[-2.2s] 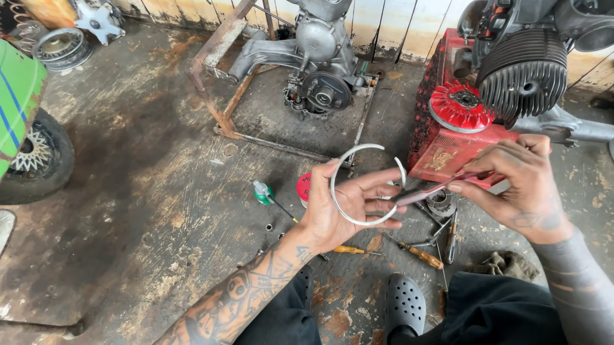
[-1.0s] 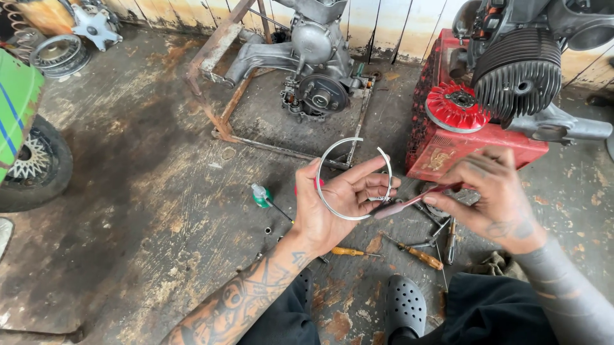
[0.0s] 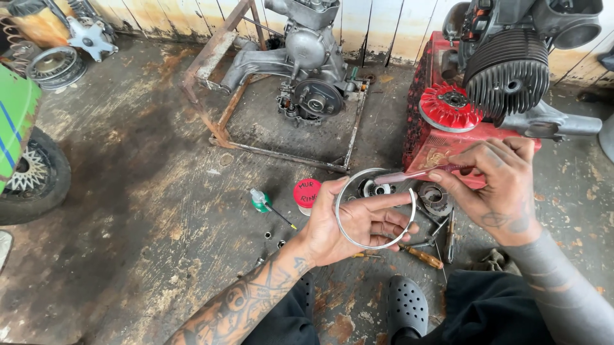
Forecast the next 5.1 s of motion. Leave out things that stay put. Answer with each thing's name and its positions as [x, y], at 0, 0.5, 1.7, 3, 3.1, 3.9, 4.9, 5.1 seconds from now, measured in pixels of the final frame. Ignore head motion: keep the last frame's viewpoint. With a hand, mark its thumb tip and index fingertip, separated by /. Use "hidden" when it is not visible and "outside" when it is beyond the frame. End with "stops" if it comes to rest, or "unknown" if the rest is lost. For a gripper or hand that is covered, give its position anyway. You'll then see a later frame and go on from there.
thin open metal snap ring: [375, 208] [385, 217] [364, 193] [382, 205] [378, 206] [362, 195] [393, 204] [385, 213]
red toothbrush: [424, 172] [408, 182] [438, 196] [386, 207] [388, 212] [438, 189] [426, 160] [424, 172]
left hand: [345, 180]/[414, 199] [359, 187]/[420, 209] [328, 169]/[399, 186] [353, 181]/[409, 192] [351, 180]/[410, 191] [331, 177]/[393, 185] [356, 196]/[360, 189] [351, 205]/[356, 199]
right hand: [430, 177]/[455, 169] [413, 189]/[434, 182] [446, 196]/[473, 186] [392, 211]/[412, 198] [397, 214]/[417, 200] [443, 193]/[470, 183] [416, 188]/[422, 203] [418, 202]/[417, 207]

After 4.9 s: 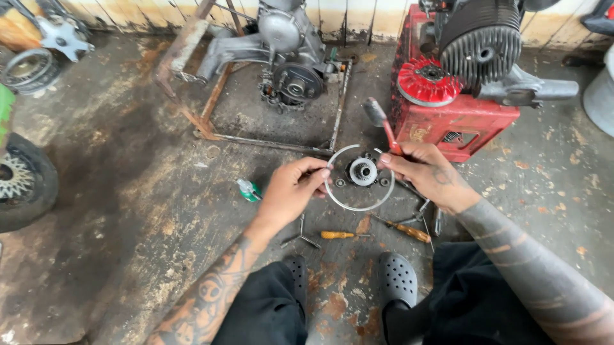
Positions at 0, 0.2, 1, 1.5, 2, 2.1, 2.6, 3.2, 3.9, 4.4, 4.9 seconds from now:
thin open metal snap ring: [360, 177] [355, 187] [351, 210] [356, 205] [349, 192] [349, 189] [349, 176] stops
red toothbrush: [388, 130] [389, 143] [492, 160] [434, 180] [421, 174] [419, 174] [423, 177] [391, 206] [369, 217] [387, 206] [366, 218]
segmented clutch friction plate: [428, 179] [428, 179] [428, 179] [428, 179] [430, 172] [429, 172] [429, 178] [354, 206] [349, 207] stops
left hand: [325, 174]/[329, 167] [322, 184]/[328, 177] [323, 204]/[325, 201] [335, 208]/[337, 208] [332, 202]/[332, 199] [335, 201]/[331, 197] [358, 198]/[354, 192] [337, 182]/[361, 178] [332, 188]/[351, 179] stops
right hand: [380, 159]/[387, 173] [385, 173]/[386, 178] [511, 173]/[503, 182] [428, 186]/[433, 178] [423, 179]/[424, 173] [422, 180]/[423, 175] [420, 185]/[423, 179] [385, 207]/[381, 205] [368, 216]/[366, 215] [386, 204]/[386, 207] [366, 218]/[367, 216]

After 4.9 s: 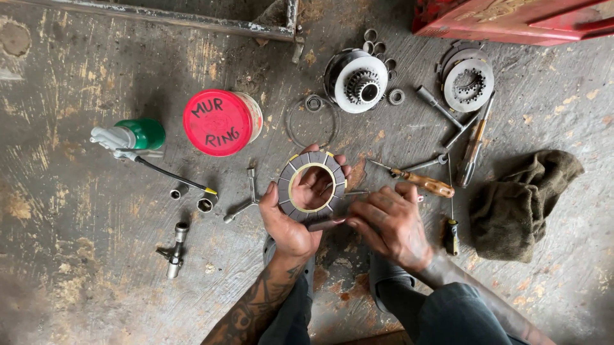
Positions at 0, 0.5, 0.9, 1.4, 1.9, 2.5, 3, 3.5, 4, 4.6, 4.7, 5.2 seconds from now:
red toothbrush: [345, 219] [389, 184] [422, 289] hidden hidden outside outside outside outside hidden hidden hidden
segmented clutch friction plate: [312, 187] [323, 185] [343, 209] outside outside [262, 289] [259, 278] [268, 308] [298, 293] [313, 289] [320, 283] [342, 301]
left hand: [270, 187]/[316, 148] [276, 186]/[331, 152] [249, 252]/[388, 232] unknown
right hand: [345, 222]/[347, 210] [389, 186]/[391, 173] [419, 300]/[444, 272] unknown

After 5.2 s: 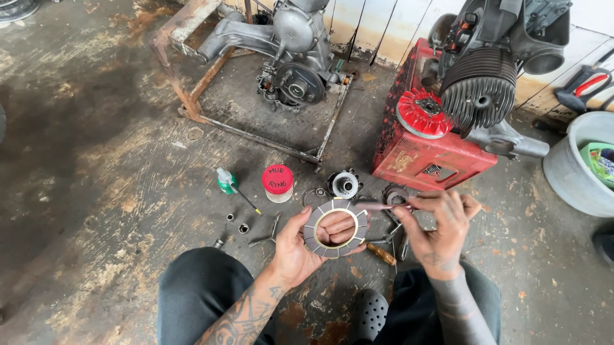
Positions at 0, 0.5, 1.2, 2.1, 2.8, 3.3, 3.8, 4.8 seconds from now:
red toothbrush: [395, 206] [385, 209] [354, 219] [340, 226] [339, 220] [344, 215] [328, 233] [342, 228]
segmented clutch friction plate: [336, 228] [344, 236] [336, 237] [326, 218] [289, 200] [293, 202] [292, 202] [295, 206]
left hand: [307, 210]/[355, 212] [318, 211]/[366, 213] [313, 209]/[351, 221] [295, 193]/[336, 197] [254, 197]/[292, 164] [258, 199]/[297, 164] [256, 190]/[300, 165] [258, 195]/[310, 175]
right hand: [394, 209]/[409, 204] [384, 208]/[399, 205] [352, 223]/[363, 214] [337, 228]/[348, 215] [331, 227]/[343, 217] [338, 223]/[349, 213] [329, 238]/[340, 227] [340, 232]/[352, 221]

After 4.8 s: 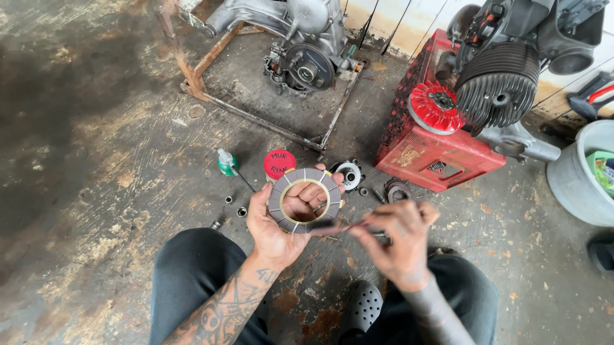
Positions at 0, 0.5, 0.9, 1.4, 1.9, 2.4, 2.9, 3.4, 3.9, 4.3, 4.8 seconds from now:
red toothbrush: [351, 226] [374, 216] [366, 218] [390, 203] [399, 201] [380, 207] [372, 216] [371, 216] [361, 212] [344, 226] [344, 228]
segmented clutch friction plate: [305, 200] [308, 204] [317, 208] [324, 212] [332, 219] [337, 225] [339, 231] [339, 229] [340, 226] [331, 219] [328, 212]
left hand: [268, 186]/[323, 168] [265, 181]/[323, 184] [282, 186]/[336, 185] [293, 191]/[341, 196] [307, 196]/[347, 199] [314, 205]/[354, 210] [323, 212]/[357, 213] [320, 206]/[357, 215] [334, 206]/[359, 205] [313, 189]/[346, 201] [310, 180]/[346, 192]
right hand: [349, 230]/[362, 220] [368, 216]/[384, 207] [364, 219]/[379, 209] [389, 204]/[405, 197] [392, 203]/[408, 195] [382, 209]/[396, 199] [371, 217]/[386, 210] [368, 218]/[382, 210] [363, 215]/[376, 205] [341, 231]/[353, 218] [341, 229]/[352, 218]

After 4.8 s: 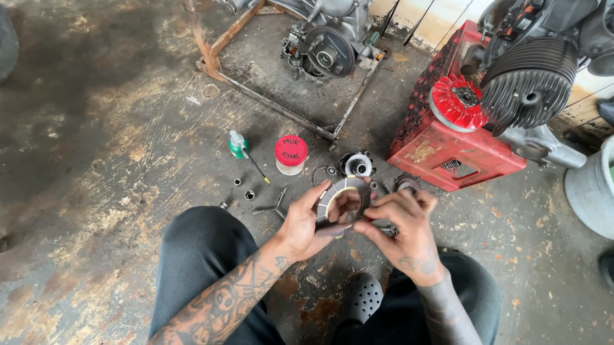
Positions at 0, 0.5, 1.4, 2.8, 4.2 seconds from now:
red toothbrush: [357, 223] [350, 219] [381, 202] [385, 205] [393, 202]
segmented clutch friction plate: [342, 206] [324, 188] [319, 187] [326, 192] [327, 191]
left hand: [325, 172]/[362, 187] [291, 162]/[339, 158] [284, 161]/[327, 159] [291, 165]/[336, 164] [293, 166]/[334, 168]
right hand: [354, 224]/[366, 213] [345, 223]/[361, 214] [375, 206]/[391, 198] [379, 207]/[395, 201] [388, 205]/[404, 198]

